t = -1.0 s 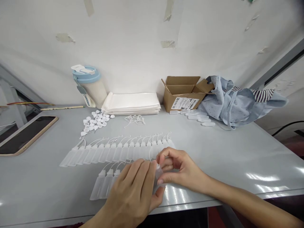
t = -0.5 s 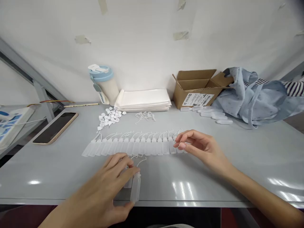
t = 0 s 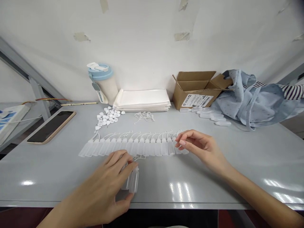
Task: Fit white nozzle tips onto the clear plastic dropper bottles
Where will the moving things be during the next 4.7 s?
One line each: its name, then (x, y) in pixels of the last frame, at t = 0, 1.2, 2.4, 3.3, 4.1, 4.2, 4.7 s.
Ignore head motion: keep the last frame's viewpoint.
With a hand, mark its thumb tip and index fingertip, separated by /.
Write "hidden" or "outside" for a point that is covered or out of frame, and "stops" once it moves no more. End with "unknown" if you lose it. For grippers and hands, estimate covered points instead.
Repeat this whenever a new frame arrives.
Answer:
clear plastic dropper bottle with nozzle: (134, 181) (143, 182) stops
clear plastic dropper bottle: hidden (204, 119) (200, 123) (190, 124) (183, 131) (183, 131) (178, 136)
white nozzle tip: hidden hidden (136, 114) (171, 129) (172, 138) (172, 139) (173, 140)
left hand: (130, 187)/(138, 171) (137, 123)/(140, 122) (131, 120)/(134, 120) (158, 143)/(168, 135) (163, 152)/(174, 142) stops
right hand: (180, 141)/(182, 144) (201, 121)/(200, 116) (202, 124)/(197, 120) (189, 127)/(186, 119) (187, 132)/(181, 127) (188, 132)/(182, 127) (187, 140)/(176, 134)

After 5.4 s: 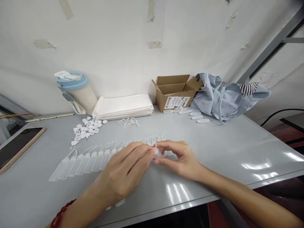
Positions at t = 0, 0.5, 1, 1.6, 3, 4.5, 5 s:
clear plastic dropper bottle: (157, 153) (159, 152) (160, 152) (159, 154) (156, 154) (154, 158) (135, 194)
white nozzle tip: (155, 146) (154, 138) (158, 140) (158, 142) (155, 140) (152, 144) (132, 175)
left hand: (146, 157)/(156, 155) (147, 156)/(157, 151) (152, 163)/(160, 150) (155, 163)/(159, 147) (155, 162)/(156, 143) (154, 162)/(152, 147) (131, 199)/(133, 177)
right hand: (155, 162)/(152, 149) (157, 155)/(157, 144) (157, 155)/(158, 142) (154, 159)/(160, 148) (153, 157)/(154, 145) (154, 159)/(154, 150) (164, 142)/(161, 143)

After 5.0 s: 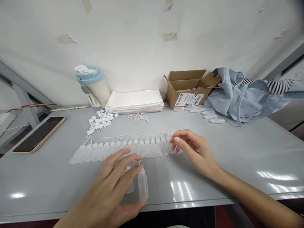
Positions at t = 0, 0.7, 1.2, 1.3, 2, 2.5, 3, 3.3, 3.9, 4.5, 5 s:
clear plastic dropper bottle: (143, 185) (139, 186) (134, 183) (134, 182) (133, 184) (133, 187) stops
white nozzle tip: (141, 167) (138, 169) (136, 167) (136, 167) (135, 168) stops
clear plastic dropper bottle: hidden hidden hidden hidden hidden hidden hidden (196, 113) (183, 108) (180, 113) (166, 127)
white nozzle tip: hidden hidden hidden hidden hidden hidden hidden (136, 109) (124, 112) (129, 124) (146, 134)
left hand: (139, 189)/(143, 169) (135, 191)/(140, 173) (131, 188)/(138, 171) (130, 189)/(138, 171) (129, 193)/(137, 170) (132, 138)/(131, 132) (140, 117)/(143, 119) (135, 108)/(135, 110) (122, 112)/(122, 113) (134, 120)/(133, 118) (148, 130)/(147, 130)
right hand: (175, 139)/(172, 140) (174, 140)/(171, 144) (174, 139)/(172, 144) (174, 140)/(172, 144) (175, 135)/(173, 140) (194, 114)/(192, 114) (200, 116)/(193, 111) (196, 117)/(190, 112) (187, 112)/(179, 107) (183, 115)/(179, 113) (166, 127)/(165, 123)

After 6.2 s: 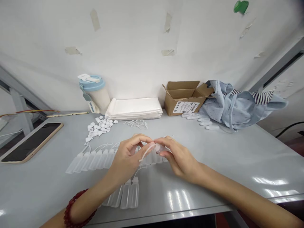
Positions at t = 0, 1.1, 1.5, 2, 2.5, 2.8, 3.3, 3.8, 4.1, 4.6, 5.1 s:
clear plastic dropper bottle: (158, 148) (161, 151) (159, 147) (158, 153) (154, 169) (149, 198) (143, 196) (142, 192) stops
white nozzle tip: (151, 149) (161, 136) (158, 134) (158, 139) (152, 154) (148, 176) (144, 176) (142, 174) (143, 176) stops
left hand: (153, 144)/(155, 149) (163, 161)/(167, 142) (153, 151)/(161, 140) (154, 155)/(160, 144) (152, 177)/(155, 162) (144, 206)/(151, 185) (142, 205)/(148, 187) (141, 203)/(145, 182) (124, 158)/(127, 152) (128, 122)/(128, 124) (135, 123)/(134, 125)
right hand: (162, 151)/(153, 144) (163, 141)/(155, 143) (163, 144)/(155, 139) (157, 155)/(152, 144) (155, 173)/(146, 163) (167, 172)/(161, 177) (169, 145)/(167, 151) (170, 141)/(169, 147) (181, 124)/(179, 127) (195, 118)/(191, 115) (191, 121)/(188, 119)

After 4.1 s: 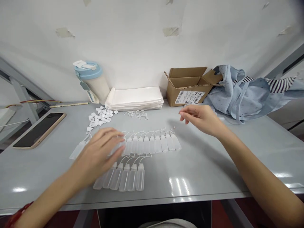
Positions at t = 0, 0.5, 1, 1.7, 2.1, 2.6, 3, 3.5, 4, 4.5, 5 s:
clear plastic dropper bottle: hidden (199, 107) (193, 110) (160, 130) (158, 134) (159, 137) (159, 138) (161, 141) (162, 140) (162, 139) (161, 145)
white nozzle tip: hidden hidden (135, 112) (151, 128) (152, 130) (153, 134) (154, 134) (156, 134) (158, 131) stops
left hand: (122, 147)/(125, 141) (127, 112)/(128, 114) (134, 113)/(134, 115) (149, 130)/(152, 130) (151, 133)/(154, 133) (151, 134)/(153, 136) (155, 135)/(155, 135) (153, 138)/(157, 138) (152, 140)/(161, 142) (151, 139)/(159, 140) (158, 141)/(160, 138)
right hand: (182, 113)/(180, 117) (199, 109)/(195, 105) (194, 112)/(191, 110) (159, 136)/(158, 127) (159, 140)/(157, 129) (160, 142)/(155, 128) (161, 143)/(154, 130) (162, 143)/(158, 136) (164, 143)/(162, 136) (164, 142)/(162, 136) (163, 139)/(162, 134)

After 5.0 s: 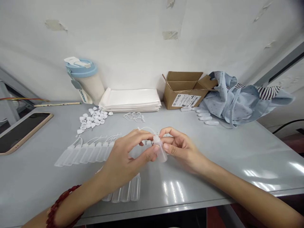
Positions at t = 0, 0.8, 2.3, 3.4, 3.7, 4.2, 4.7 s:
clear plastic dropper bottle: (161, 151) (154, 151) (155, 168) (146, 190) (145, 189) stops
white nozzle tip: (155, 136) (153, 140) (155, 151) (147, 174) stops
left hand: (157, 147)/(159, 144) (158, 147)/(149, 149) (156, 176)/(154, 155) (145, 202)/(149, 182) (145, 199)/(146, 181) (144, 201)/(144, 181) (143, 197)/(144, 182)
right hand: (163, 145)/(161, 139) (157, 145)/(154, 144) (155, 157)/(148, 162) (156, 204)/(152, 187) (155, 206)/(148, 183) (155, 206)/(145, 185) (153, 207)/(146, 186)

